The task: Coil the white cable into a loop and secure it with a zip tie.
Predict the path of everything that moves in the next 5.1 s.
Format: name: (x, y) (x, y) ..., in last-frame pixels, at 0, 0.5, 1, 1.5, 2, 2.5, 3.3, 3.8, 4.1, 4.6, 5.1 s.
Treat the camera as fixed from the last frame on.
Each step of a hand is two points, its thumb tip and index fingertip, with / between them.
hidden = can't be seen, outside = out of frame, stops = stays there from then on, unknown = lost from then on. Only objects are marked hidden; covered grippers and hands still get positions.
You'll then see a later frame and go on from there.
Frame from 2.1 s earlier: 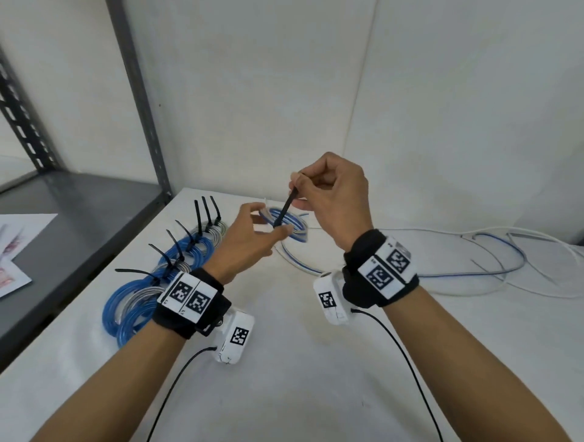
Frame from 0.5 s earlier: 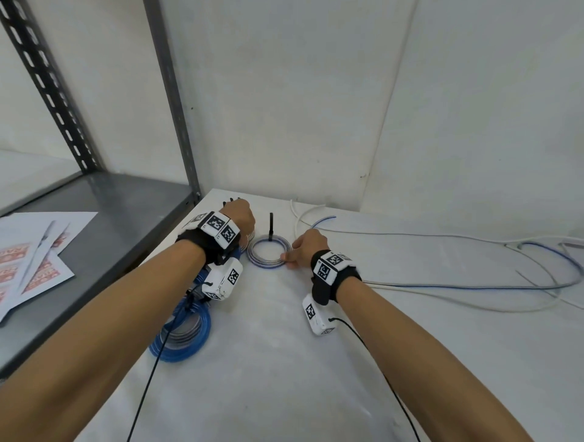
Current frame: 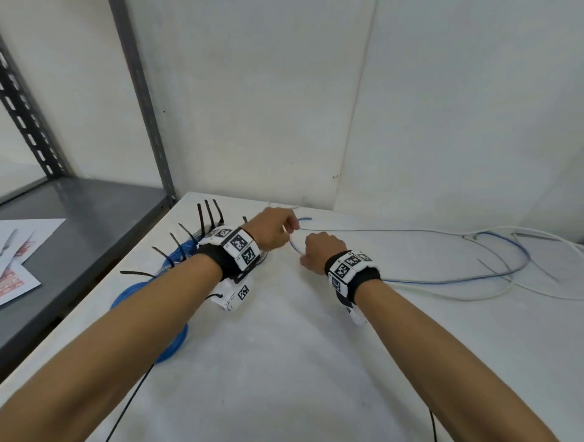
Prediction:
white cable: (447, 297) (375, 165) (438, 70) (386, 158) (387, 217) (377, 200) (355, 205) (335, 207) (329, 193) (359, 216) (350, 201)
left hand: (283, 240)/(294, 233) (305, 156)/(306, 163) (320, 154)/(328, 162) (296, 181)/(305, 184) (354, 198)/(350, 212) (304, 192)/(309, 199) (340, 203)/(352, 224) (311, 198)/(328, 209) (285, 180)/(295, 184) (346, 216)/(334, 240) (338, 206)/(339, 233)
right hand: (304, 254)/(312, 246) (424, 225)/(425, 233) (483, 143)/(456, 153) (406, 206)/(407, 215) (369, 196)/(361, 190) (368, 211)/(352, 220) (351, 214)/(341, 221) (327, 226)/(320, 227) (330, 237)/(335, 253) (366, 215)/(357, 229) (352, 214)/(337, 211)

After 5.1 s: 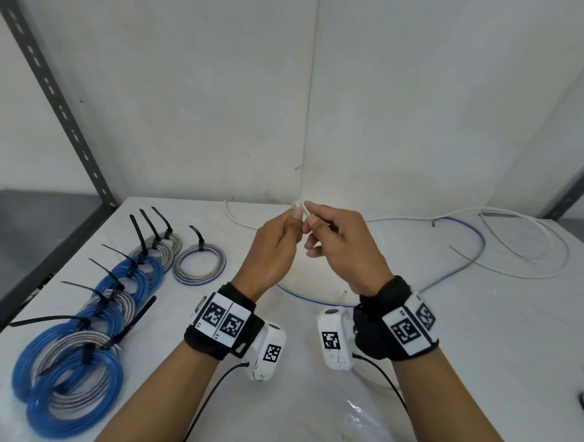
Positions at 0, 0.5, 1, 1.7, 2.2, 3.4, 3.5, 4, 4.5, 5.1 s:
white cable: (303, 210) (278, 215) (270, 202) (308, 202) (272, 194) (232, 186) (223, 188) (304, 245) (284, 244) (259, 218)
left hand: (297, 207)/(301, 238) (259, 190)/(285, 200) (239, 175)/(249, 193) (302, 207)/(302, 237) (270, 191)/(288, 204) (187, 172)/(198, 178) (186, 177)/(192, 182) (292, 198)/(287, 231) (258, 169)/(277, 228) (236, 186)/(246, 207)
right hand: (314, 215)/(296, 214) (286, 226)/(282, 233) (280, 241)/(285, 266) (327, 203)/(309, 200) (282, 225)/(275, 209) (319, 207)/(324, 224) (318, 208)/(324, 225) (327, 200)/(323, 208) (303, 220)/(296, 211) (326, 200)/(318, 201)

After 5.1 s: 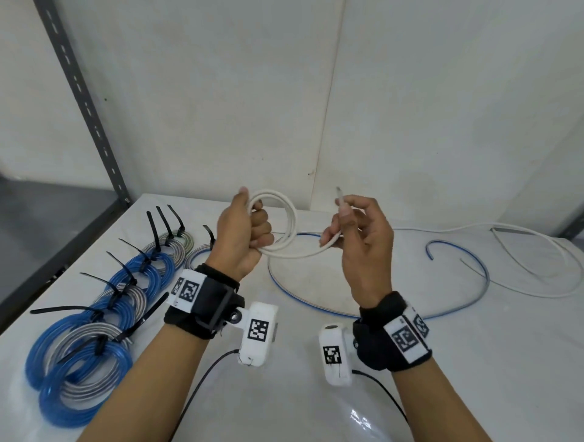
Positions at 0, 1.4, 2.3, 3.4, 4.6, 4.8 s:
white cable: (275, 221) (312, 264) (315, 263) (451, 350) (332, 293) (324, 278)
black zip tie: hidden hidden hidden outside (337, 282) (327, 260)
left hand: (253, 188)/(263, 210) (301, 221)/(305, 227) (305, 221)/(305, 240) (461, 307)/(447, 324) (327, 246)/(331, 265) (314, 240)/(315, 244)
right hand: (342, 207)/(334, 208) (307, 249)/(313, 229) (310, 243)/(324, 239) (576, 399)/outside (351, 288)/(340, 289) (334, 263)/(330, 265)

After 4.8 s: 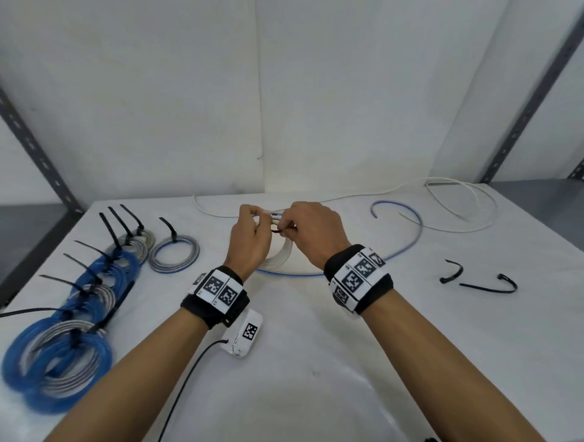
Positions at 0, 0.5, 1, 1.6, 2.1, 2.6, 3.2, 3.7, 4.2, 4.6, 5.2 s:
white cable: (277, 244) (267, 227) (261, 228) (252, 214) (259, 220) (257, 218) (261, 219) (262, 220) (273, 231) (271, 235) (279, 239)
black zip tie: (276, 228) (269, 190) (270, 211) (274, 199) (264, 212) (261, 203) (268, 204) (271, 207) (280, 216) (280, 215) (291, 205)
left hand: (263, 213)/(265, 216) (259, 196)/(258, 187) (249, 195)/(260, 200) (234, 188)/(244, 191) (246, 192)/(253, 194) (240, 188)/(248, 191) (249, 189)/(256, 192) (258, 193)/(262, 195) (267, 201)/(271, 209) (269, 206)/(276, 209) (276, 207)/(282, 211)
right hand: (282, 229)/(279, 231) (271, 212)/(275, 207) (264, 210)/(279, 210) (271, 199)/(274, 199) (278, 187)/(268, 193) (269, 193)/(265, 189) (272, 197)/(276, 210) (273, 196)/(275, 212) (281, 197)/(277, 203) (288, 193)/(288, 197) (304, 175)/(303, 179)

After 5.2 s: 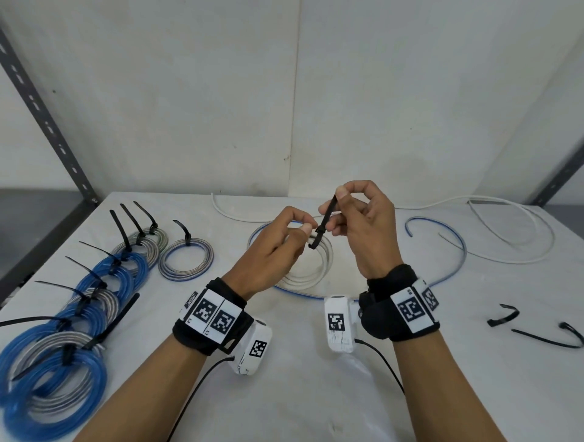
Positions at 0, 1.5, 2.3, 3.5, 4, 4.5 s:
white cable: (307, 261) (316, 272) (312, 273) (194, 297) (161, 312) (154, 303)
black zip tie: (324, 221) (332, 222) (331, 217) (225, 220) (181, 257) (181, 257)
blue cable: (319, 298) (319, 298) (319, 298) (319, 298) (319, 298) (372, 317)
left hand: (305, 224)/(312, 227) (314, 231)/(311, 246) (320, 236)/(311, 248) (214, 265)/(218, 261) (168, 284)/(164, 284) (175, 273)/(174, 260)
right hand: (342, 188)/(341, 193) (353, 184)/(350, 191) (344, 193)/(337, 198) (220, 202)/(237, 213) (197, 289)/(210, 287) (242, 278)/(268, 257)

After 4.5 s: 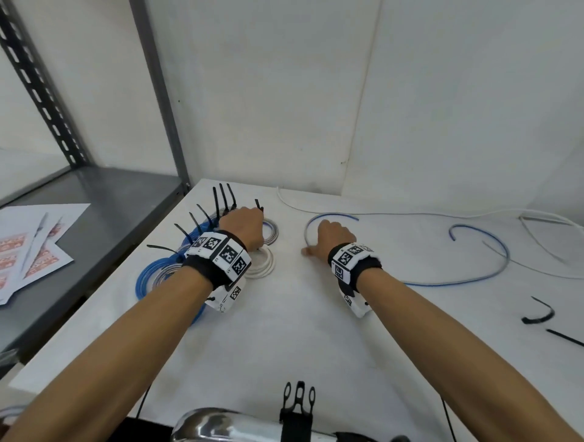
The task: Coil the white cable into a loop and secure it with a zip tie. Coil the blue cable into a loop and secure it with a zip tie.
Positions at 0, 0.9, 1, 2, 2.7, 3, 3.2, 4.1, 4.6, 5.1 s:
blue cable: (411, 283) (374, 186) (370, 188) (356, 235) (363, 235) (362, 212) (352, 212) (350, 222) (342, 193) (339, 191)
left hand: (256, 237)/(255, 228) (319, 153)/(321, 174) (320, 161)/(324, 178) (349, 234)/(348, 222) (360, 221)/(344, 234) (343, 201)/(331, 219) (334, 200)/(326, 219) (338, 203)/(338, 221) (321, 177)/(326, 193) (320, 168)/(316, 189)
right hand: (302, 251)/(324, 238) (412, 174)/(380, 192) (386, 188)/(377, 198) (360, 223)/(359, 219) (369, 214)/(372, 213) (405, 185)/(406, 186) (408, 193)/(407, 195) (351, 213)/(348, 212) (359, 195)/(360, 192) (367, 191)/(366, 191)

